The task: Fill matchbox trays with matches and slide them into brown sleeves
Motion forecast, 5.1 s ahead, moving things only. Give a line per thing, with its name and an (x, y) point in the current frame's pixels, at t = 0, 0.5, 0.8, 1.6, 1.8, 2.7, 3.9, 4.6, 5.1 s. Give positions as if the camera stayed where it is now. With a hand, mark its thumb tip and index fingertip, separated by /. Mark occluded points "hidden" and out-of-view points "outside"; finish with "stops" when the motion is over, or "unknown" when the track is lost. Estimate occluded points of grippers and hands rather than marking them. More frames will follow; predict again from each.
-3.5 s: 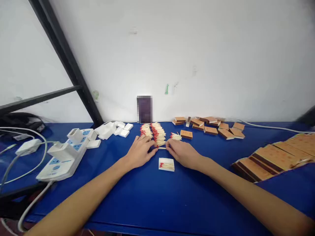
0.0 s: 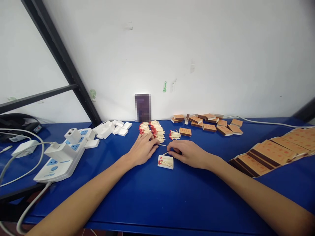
red-tipped matchstick: (165, 153) (171, 141) hidden hidden hidden hidden hidden hidden hidden
red-tipped matchstick: hidden hidden hidden hidden (160, 144) (164, 153) hidden hidden hidden
left hand: (158, 145)/(159, 146) (163, 155)/(162, 157) (154, 145)/(154, 146) (154, 146)/(153, 146) (154, 147)/(154, 148) (152, 145)/(153, 145) (155, 148)/(154, 148) (152, 144)/(154, 144) (154, 146)/(153, 146)
right hand: (170, 152)/(169, 154) (175, 144)/(169, 142) (175, 144)/(170, 147) (165, 158)/(157, 154) (169, 148)/(165, 147) (171, 153)/(172, 155) (170, 155)/(170, 159) (171, 162)/(170, 158) (168, 151)/(168, 153)

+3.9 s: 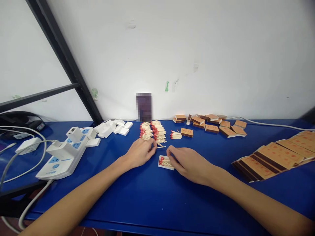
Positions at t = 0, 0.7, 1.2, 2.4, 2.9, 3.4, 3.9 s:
red-tipped matchstick: hidden (160, 145) (160, 145) (160, 145) (160, 145) (161, 145) (164, 157)
left hand: (155, 148)/(155, 149) (152, 144)/(154, 144) (154, 146)/(153, 146) (158, 148)/(156, 151) (153, 142)/(153, 142) (156, 144)/(156, 143) (159, 146)/(157, 145)
right hand: (170, 156)/(170, 160) (171, 163)/(171, 159) (169, 152)/(168, 153) (171, 149)/(173, 154) (165, 145)/(166, 148) (166, 146)/(166, 148) (169, 158)/(172, 161)

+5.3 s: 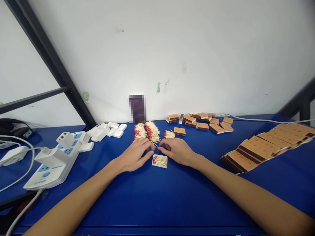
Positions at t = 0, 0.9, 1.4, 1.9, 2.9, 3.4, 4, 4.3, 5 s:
red-tipped matchstick: (156, 146) (159, 150) (172, 134) hidden hidden hidden hidden hidden hidden
red-tipped matchstick: hidden hidden hidden (155, 146) (162, 150) (171, 132) hidden hidden hidden
left hand: (153, 152)/(154, 152) (150, 144)/(151, 145) (155, 150)/(157, 150) (150, 146)/(149, 147) (154, 147)/(155, 147) (157, 157)/(157, 158) (151, 144)/(150, 145) stops
right hand: (159, 148)/(161, 149) (166, 151)/(167, 154) (172, 141)/(171, 142) (173, 140)/(174, 138) (167, 148)/(168, 152) (169, 141)/(170, 145) (170, 140)/(169, 140) (168, 141)/(166, 140) (161, 149)/(153, 147)

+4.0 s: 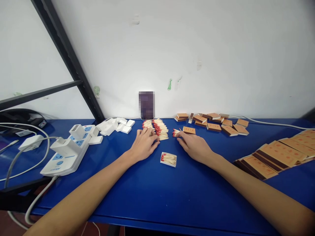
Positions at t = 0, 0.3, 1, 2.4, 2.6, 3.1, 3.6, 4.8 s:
red-tipped matchstick: hidden hidden hidden hidden hidden hidden (165, 140) (166, 147)
left hand: (159, 141)/(158, 142) (159, 141)/(158, 142) (160, 142)/(160, 141) (164, 149)/(164, 149) (160, 142)/(161, 141) (159, 142)/(161, 139) (161, 142)/(161, 141) (164, 145)/(162, 146)
right hand: (179, 138)/(178, 139) (177, 139)/(174, 138) (170, 147)/(162, 144) (172, 150)/(172, 151) (173, 151)/(173, 154) (173, 158)/(174, 157) (172, 157)/(173, 160) (169, 147)/(169, 150)

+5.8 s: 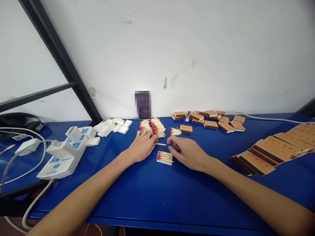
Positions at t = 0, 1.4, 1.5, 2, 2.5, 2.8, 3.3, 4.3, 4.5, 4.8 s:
white matchbox tray: (164, 158) (165, 157) (165, 157) (165, 157) (165, 158) (165, 157) (165, 157) (164, 158) (163, 154) (162, 151)
brown matchbox sleeve: (186, 129) (186, 129) (186, 129) (186, 129) (186, 129) (186, 129) (186, 129) (185, 128) (187, 131) (179, 150)
left hand: (157, 142)/(155, 143) (163, 164)/(161, 153) (163, 164)/(160, 154) (165, 163)/(160, 155) (164, 163)/(160, 154) (163, 155)/(159, 155) (162, 153)/(159, 155) (164, 163)/(169, 155) (162, 158)/(169, 151) (162, 156)/(166, 147)
right hand: (171, 147)/(169, 147) (171, 155)/(167, 154) (173, 157)/(166, 154) (169, 156)/(165, 153) (170, 151)/(166, 152) (171, 155)/(167, 153) (172, 154)/(166, 152) (187, 135)/(181, 128) (189, 136)/(183, 129) (180, 152)/(172, 144)

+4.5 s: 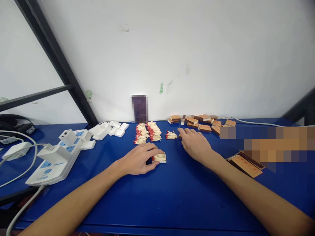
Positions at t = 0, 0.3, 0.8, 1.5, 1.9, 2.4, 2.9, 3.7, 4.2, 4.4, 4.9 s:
brown matchbox sleeve: (182, 134) (174, 153) (169, 154) (163, 155) (191, 167) (256, 166) (247, 161) (247, 157) stops
left hand: (158, 162)/(164, 155) (158, 159)/(162, 150) (156, 160)/(160, 153) (159, 165)/(162, 153) (160, 165)/(164, 156) (161, 165)/(164, 163) (161, 165)/(163, 163) (161, 166)/(163, 164) (161, 166)/(164, 163) (161, 166)/(164, 164) (141, 136)/(142, 137)
right hand: (184, 139)/(179, 133) (175, 155)/(167, 147) (167, 159)/(163, 149) (163, 160)/(164, 156) (192, 170)/(186, 164) (263, 177)/(246, 169) (251, 173)/(241, 158) (232, 184)/(223, 174) (228, 177)/(219, 167) (229, 177)/(220, 167) (184, 136)/(180, 133)

